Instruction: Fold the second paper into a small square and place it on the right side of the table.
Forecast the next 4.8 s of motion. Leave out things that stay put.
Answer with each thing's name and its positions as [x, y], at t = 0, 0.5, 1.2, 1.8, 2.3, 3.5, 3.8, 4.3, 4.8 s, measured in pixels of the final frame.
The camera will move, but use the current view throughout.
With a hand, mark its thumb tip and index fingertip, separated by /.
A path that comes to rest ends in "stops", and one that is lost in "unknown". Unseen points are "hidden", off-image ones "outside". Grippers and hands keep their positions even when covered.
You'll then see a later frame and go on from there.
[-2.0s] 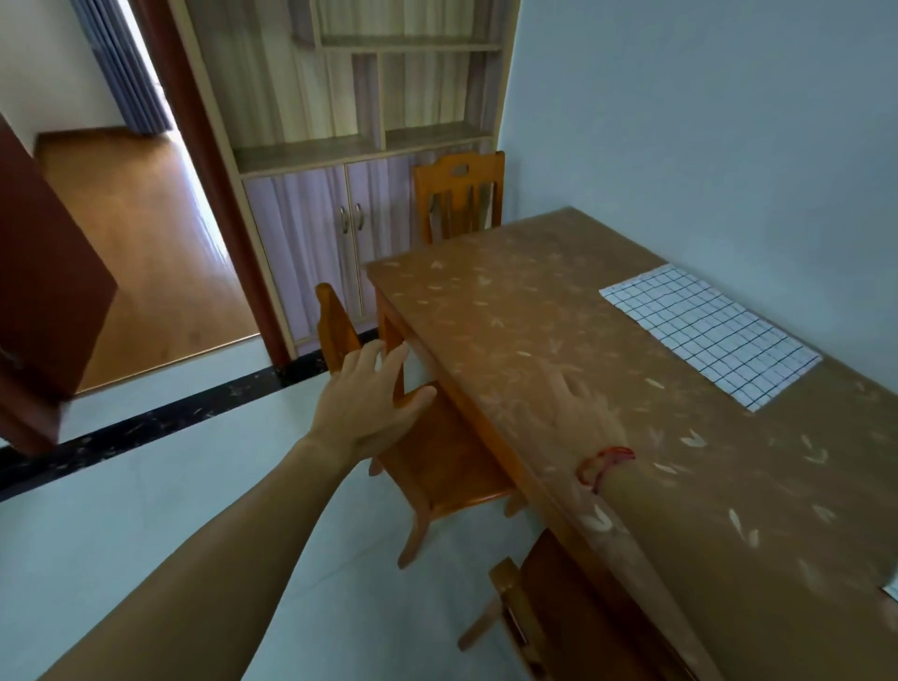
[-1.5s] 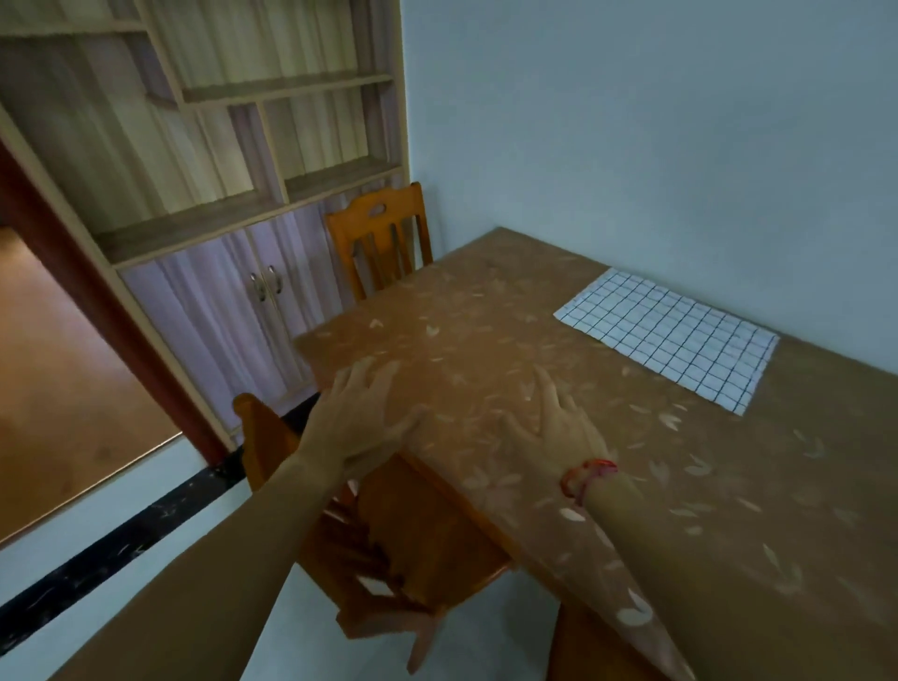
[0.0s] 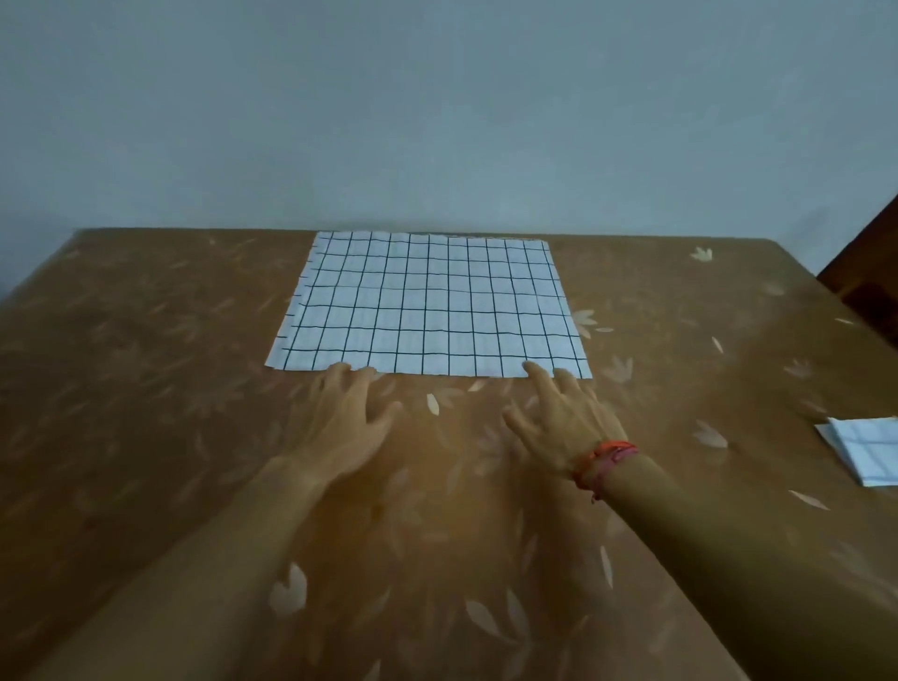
white grid-patterned paper sheet: [429, 302] [427, 298] [429, 311] [412, 378] [360, 512] outside outside outside outside
left hand: [400, 400]/[377, 375] [401, 374]/[384, 344] [358, 366]/[359, 368] [438, 476]/[467, 469] outside outside outside outside outside
right hand: [514, 426]/[527, 390] [504, 379]/[511, 357] [548, 370]/[533, 363] [492, 502]/[495, 472] outside/[666, 678] outside outside outside outside

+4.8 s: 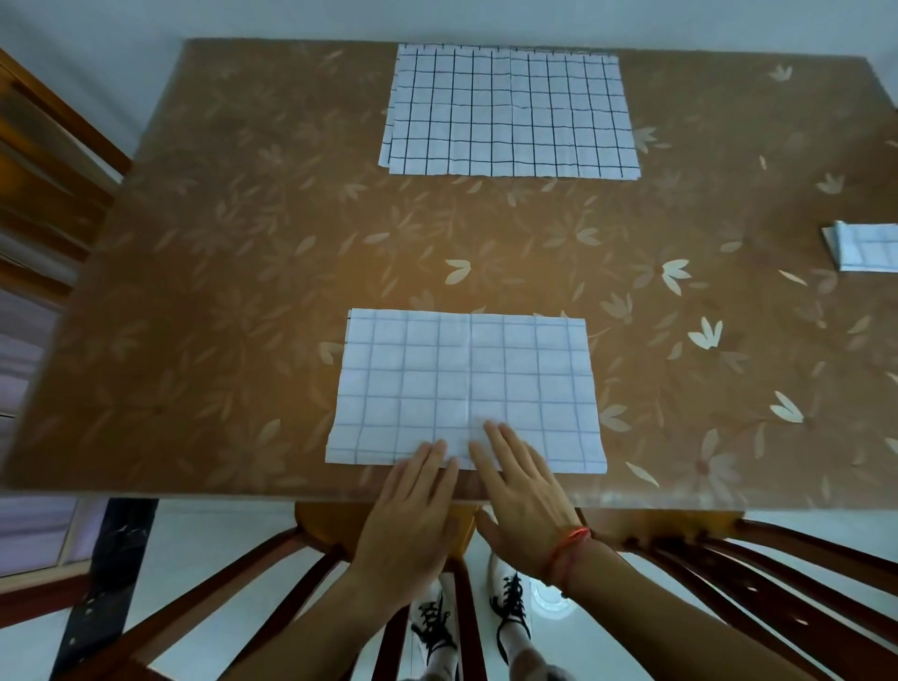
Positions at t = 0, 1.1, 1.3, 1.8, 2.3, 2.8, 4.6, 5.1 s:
white grid-patterned paper sheet: [467, 389] [466, 392] [465, 390] [466, 392] [466, 394] [467, 392] [523, 404] [508, 411]
left hand: [460, 513]/[451, 462] [456, 514]/[439, 465] [452, 522]/[436, 463] [381, 520]/[355, 462] [399, 501]/[372, 456] [481, 475]/[480, 447] [480, 484]/[509, 438] unknown
right hand: [476, 507]/[478, 448] [459, 514]/[459, 443] [438, 528]/[450, 456] [492, 527]/[514, 456] [560, 526]/[592, 470] [607, 430]/[598, 435] [630, 493]/[608, 448] unknown

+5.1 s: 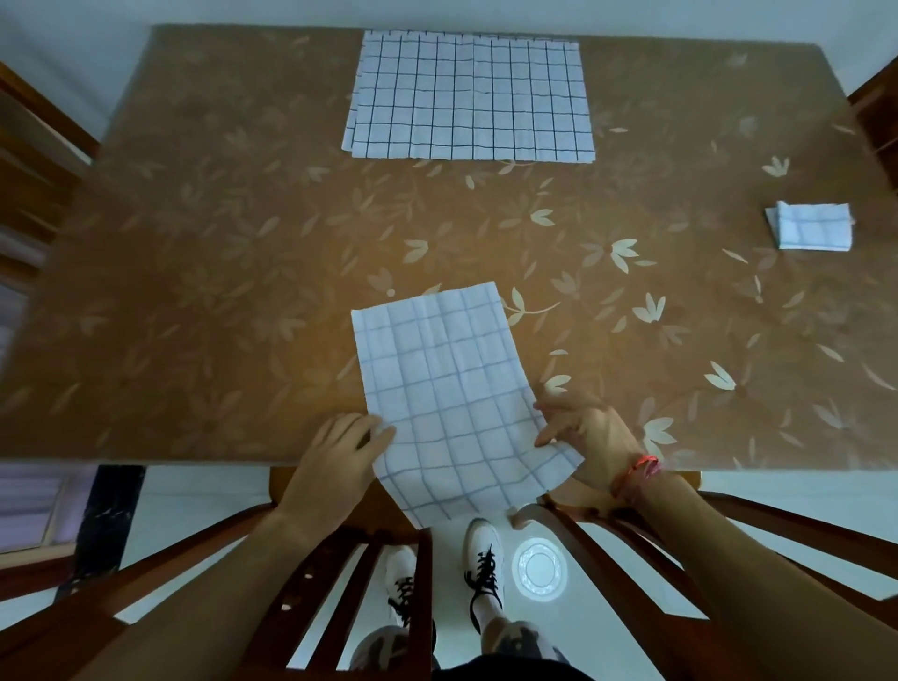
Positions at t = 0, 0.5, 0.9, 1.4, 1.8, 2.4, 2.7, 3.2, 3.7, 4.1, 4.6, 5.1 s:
white grid-patterned paper sheet: [451, 378] [436, 384] [438, 358] stops

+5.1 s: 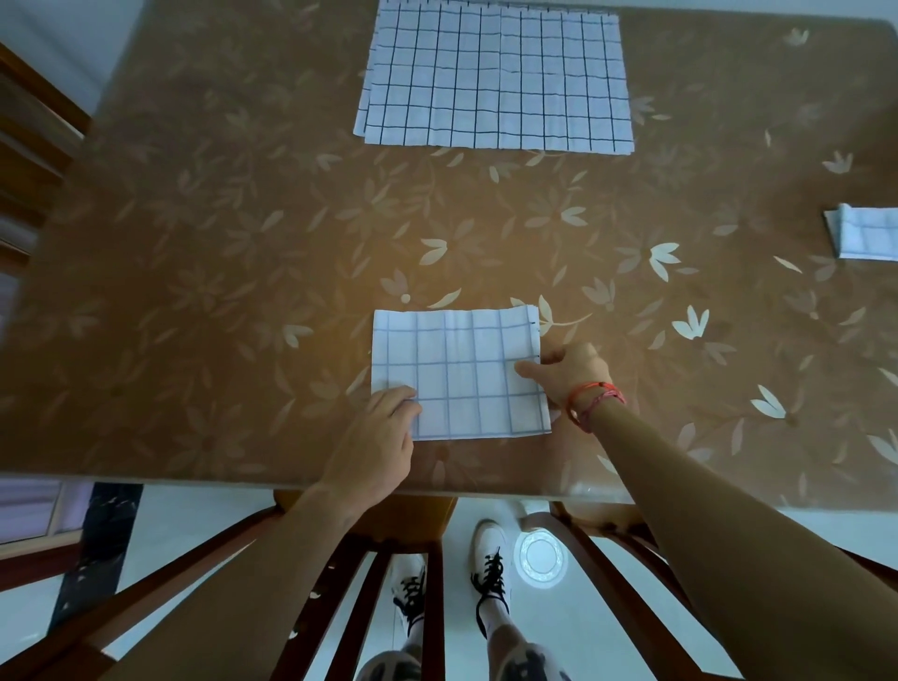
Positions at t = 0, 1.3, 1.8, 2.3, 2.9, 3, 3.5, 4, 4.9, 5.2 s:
white grid-patterned paper sheet: [459, 374] [477, 413] [457, 435] [461, 399] [453, 389] [453, 390] [462, 391] [449, 392] stops
left hand: [410, 427]/[422, 406] [425, 472]/[440, 424] [389, 481]/[403, 447] [397, 423]/[389, 430] [393, 401]/[394, 368] [394, 398]/[396, 360] [394, 403]/[396, 363] [397, 404]/[396, 364] [390, 378]/[406, 354] [385, 372]/[412, 366]

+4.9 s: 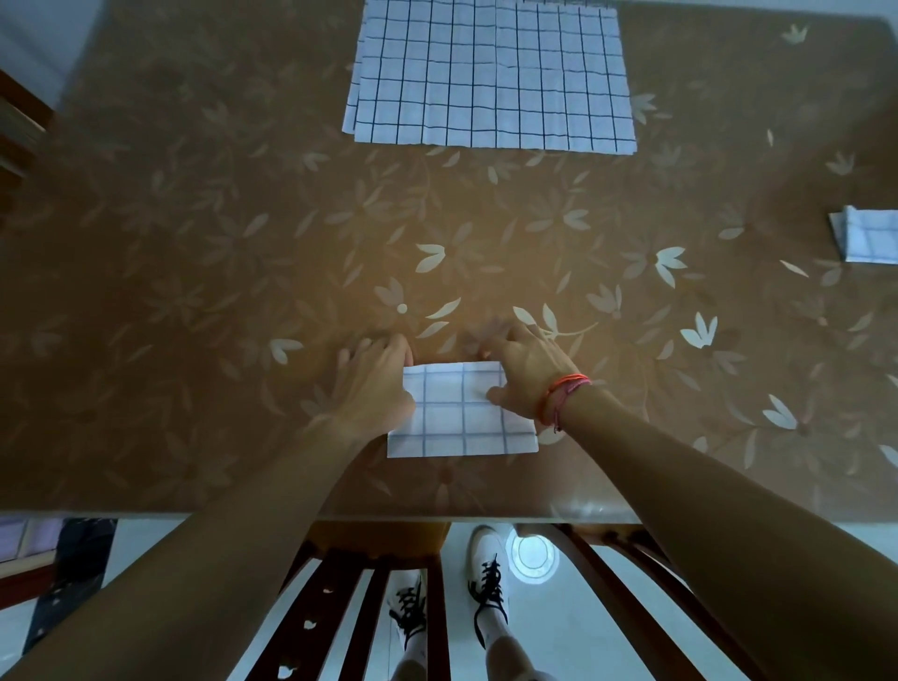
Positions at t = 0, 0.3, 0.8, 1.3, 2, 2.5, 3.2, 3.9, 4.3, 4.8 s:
white grid-patterned paper sheet: [460, 409] [455, 413] [483, 393] [503, 445] [495, 439] [493, 414] [488, 409] [486, 408] [495, 400] [481, 409]
left hand: [389, 395]/[405, 370] [383, 390]/[412, 384] [407, 425]/[423, 370] [454, 470]/[461, 440] [457, 469]/[457, 460] [460, 447]/[448, 453] [456, 431]/[444, 403] [445, 433]/[443, 393] stops
right hand: [492, 391]/[480, 353] [495, 376]/[480, 365] [532, 393]/[516, 390] [530, 476]/[526, 465] [549, 472]/[537, 453] [527, 434]/[526, 426] [523, 404]/[529, 405] [521, 396]/[531, 382] [454, 419]/[450, 376] [498, 422]/[512, 372]

